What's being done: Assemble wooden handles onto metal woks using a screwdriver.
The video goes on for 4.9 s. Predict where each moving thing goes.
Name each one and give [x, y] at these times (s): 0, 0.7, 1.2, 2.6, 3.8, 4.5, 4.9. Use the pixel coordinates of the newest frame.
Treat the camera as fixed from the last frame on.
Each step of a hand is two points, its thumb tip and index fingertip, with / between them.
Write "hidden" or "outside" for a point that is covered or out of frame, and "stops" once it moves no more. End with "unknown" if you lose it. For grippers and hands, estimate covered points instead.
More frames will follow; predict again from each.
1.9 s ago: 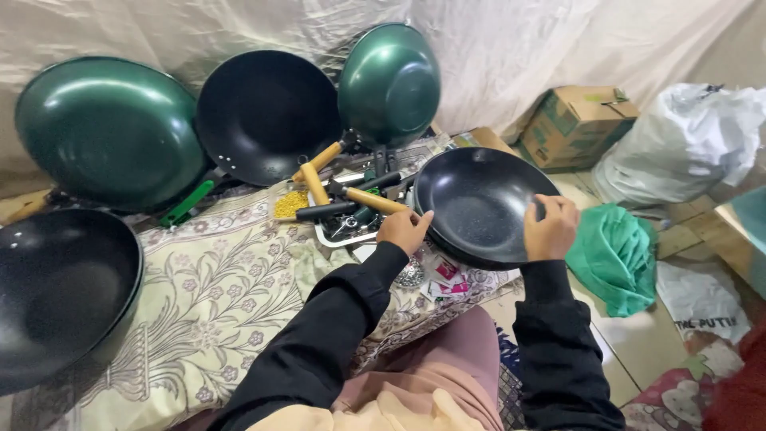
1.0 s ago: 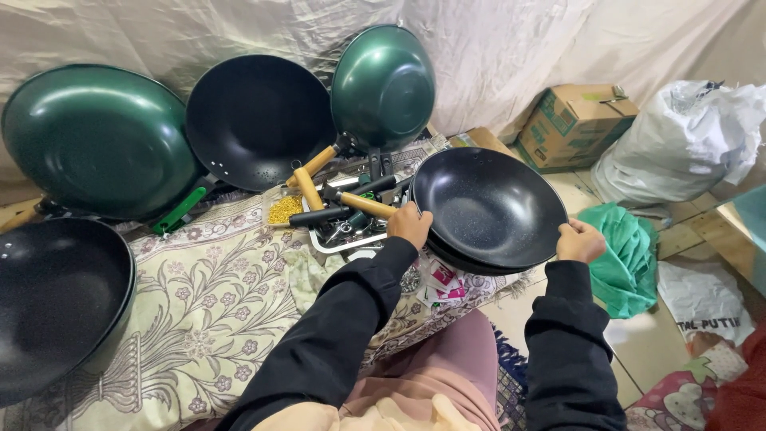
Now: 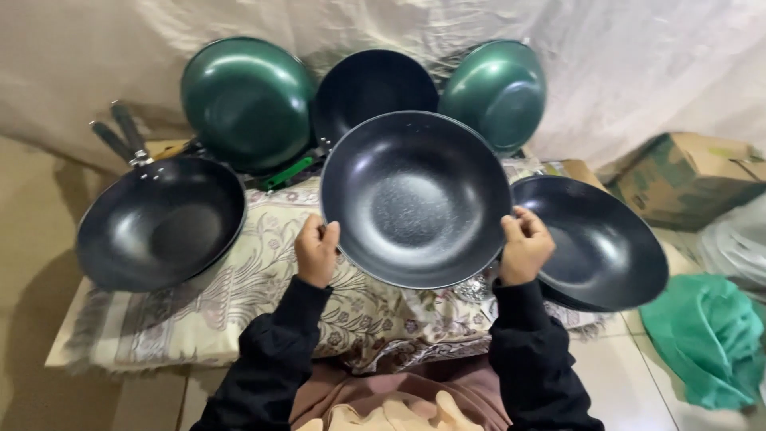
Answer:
black wok with green exterior: [415, 199] [334, 245] [328, 246] [330, 245] [328, 240] [325, 232] [325, 232]
left hand: [332, 222]/[325, 237] [261, 270]/[257, 282] [257, 261]/[250, 275] [395, 303]/[383, 286] [364, 321]/[362, 293] [427, 230]/[425, 224] [424, 231]/[432, 216]
right hand: [506, 220]/[514, 210] [410, 257]/[417, 245] [416, 251]/[404, 243] [410, 264]/[401, 263] [388, 281]/[386, 275] [450, 222]/[444, 217] [438, 216]/[434, 216]

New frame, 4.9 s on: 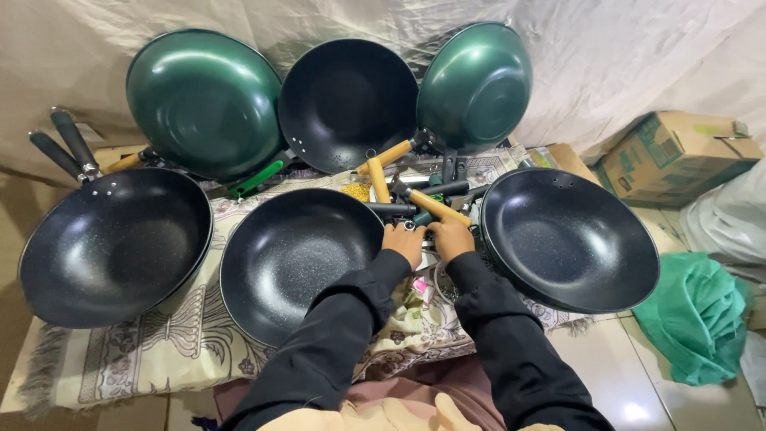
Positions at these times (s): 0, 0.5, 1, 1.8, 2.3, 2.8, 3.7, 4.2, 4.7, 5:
black wok with green exterior: [300, 263] [300, 263] [300, 263] [300, 263] [300, 263] [313, 256] [317, 278] [291, 312] stops
metal handle bracket: hidden [423, 228] [387, 247] [366, 267] [372, 268] [405, 254] [374, 254] [308, 273] stops
left hand: [414, 246]/[423, 229] [418, 238]/[421, 216] [381, 250]/[382, 233] [357, 258]/[355, 249] [378, 265]/[368, 258] [380, 290]/[382, 274] [289, 275]/[284, 271] [285, 269]/[283, 277] [290, 269]/[285, 280] [296, 278]/[283, 283]
right hand: [430, 228]/[425, 229] [431, 228]/[431, 228] [391, 253]/[393, 243] [371, 266]/[362, 271] [377, 276]/[375, 267] [409, 253]/[405, 248] [373, 251]/[373, 261] [315, 259]/[307, 258] [305, 260]/[304, 255] [304, 264]/[303, 259]

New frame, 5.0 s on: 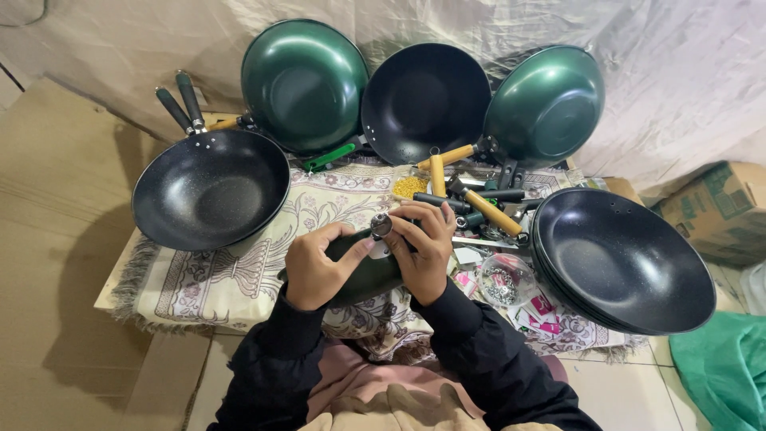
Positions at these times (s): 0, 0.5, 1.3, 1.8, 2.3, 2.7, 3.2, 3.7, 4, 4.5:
black wok with green exterior: [366, 271] [370, 274] [376, 275] [374, 276] [386, 259] [387, 241] stops
metal handle bracket: [381, 235] [380, 243] [382, 250] [381, 255] [381, 250] [365, 242] [370, 249] stops
left hand: [372, 238]/[357, 242] [370, 245]/[356, 248] [372, 254]/[356, 257] [373, 262]/[358, 262] [372, 254]/[359, 261] [362, 251]/[347, 259] [366, 255]/[349, 264] stops
right hand: [383, 226]/[383, 221] [401, 228]/[391, 218] [390, 255]/[390, 232] [386, 258]/[390, 237] [416, 241]/[423, 214] [508, 238]/[509, 233] [501, 280]/[495, 278] [498, 284]/[494, 283] stops

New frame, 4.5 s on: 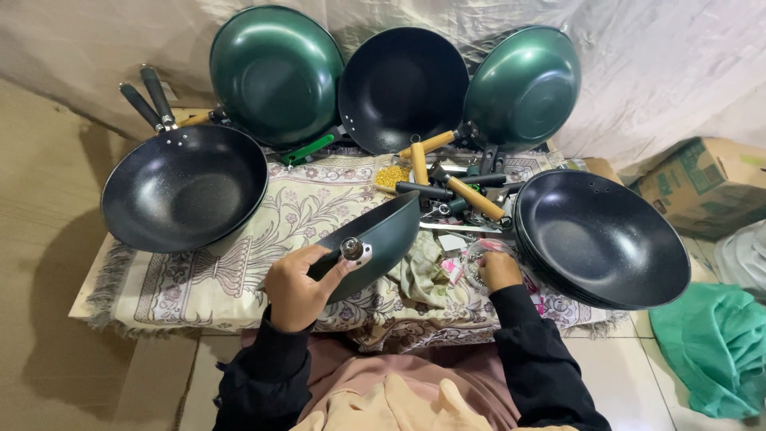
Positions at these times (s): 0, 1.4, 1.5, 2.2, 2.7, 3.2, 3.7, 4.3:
black wok with green exterior: [372, 242] [332, 263] [333, 263] [339, 266] [346, 270] [348, 255] [364, 230] [362, 226]
metal handle bracket: [356, 251] [362, 259] [362, 260] [357, 258] [355, 258] [368, 269] [359, 250] [354, 250]
left hand: [346, 256]/[334, 265] [357, 266]/[339, 275] [357, 264]/[340, 274] [351, 264]/[336, 272] [350, 267]/[329, 274] [363, 280]/[354, 273] [364, 263]/[352, 273] [358, 254]/[351, 274]
right hand: [481, 267]/[481, 266] [357, 255]/[354, 260] [358, 254]/[355, 259] [342, 242]/[320, 250] [356, 262]/[317, 247] [370, 268]/[322, 241] [411, 214]/[403, 191] [488, 257]/[484, 257]

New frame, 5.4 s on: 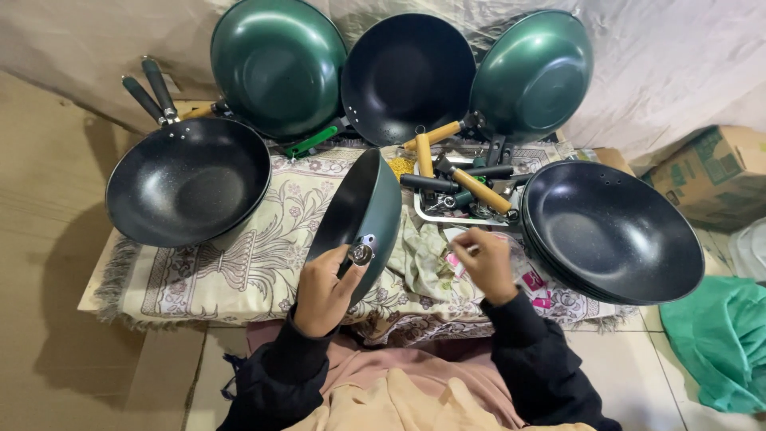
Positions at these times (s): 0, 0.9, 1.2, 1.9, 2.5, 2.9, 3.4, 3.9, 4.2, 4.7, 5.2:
metal handle bracket: [361, 251] [366, 260] [367, 262] stops
small metal fastener: [451, 244] [377, 262] [378, 263] stops
left hand: [363, 251]/[361, 273] [360, 263]/[362, 277] [364, 267]/[363, 279] stops
right hand: [452, 246]/[454, 243] [375, 265]/[374, 272] [378, 264]/[377, 264] [379, 263]/[378, 266] [380, 266]/[380, 262] [381, 265]/[380, 265] [382, 267]/[378, 265] [380, 268]/[379, 262] [379, 268]/[379, 263] [381, 267]/[379, 264] [383, 268]/[385, 267]

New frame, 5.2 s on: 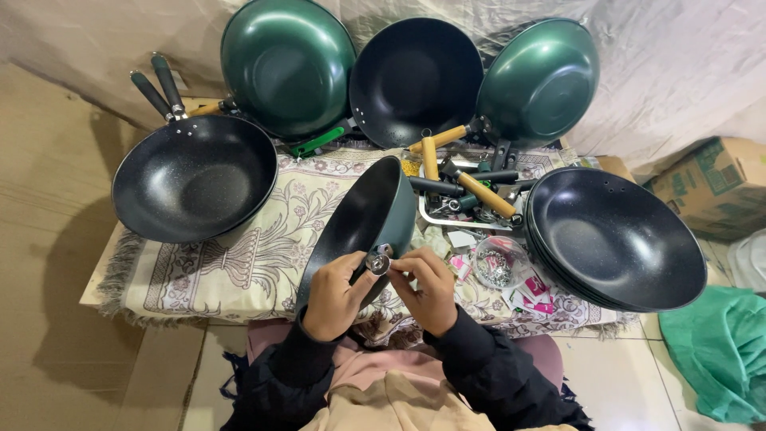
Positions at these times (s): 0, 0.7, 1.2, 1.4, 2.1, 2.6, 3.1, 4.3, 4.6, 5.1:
black wok with green exterior: [363, 223] [363, 225] [362, 226] [362, 226] [361, 226] [359, 229] [365, 243] [350, 245] [350, 244] [352, 236]
metal handle bracket: [378, 261] [381, 262] [380, 262] [379, 262] [382, 264] [394, 261] [441, 275] hidden hidden hidden
left hand: [374, 262]/[377, 273] [379, 274]/[381, 271] [381, 280]/[382, 266] [379, 279]/[381, 264] [381, 281]/[384, 263] [388, 277]/[394, 264] [421, 289]/[427, 273] [420, 284]/[418, 268] [434, 278]/[428, 244] [487, 268]/[486, 263]
right hand: [390, 266]/[392, 265] [390, 266]/[391, 268] [389, 267]/[394, 268] [389, 268]/[392, 263] [391, 267]/[398, 267] [397, 264]/[406, 265] [436, 244]/[439, 252] [428, 249]/[434, 253] [446, 249]/[451, 243] [489, 259]/[487, 254]

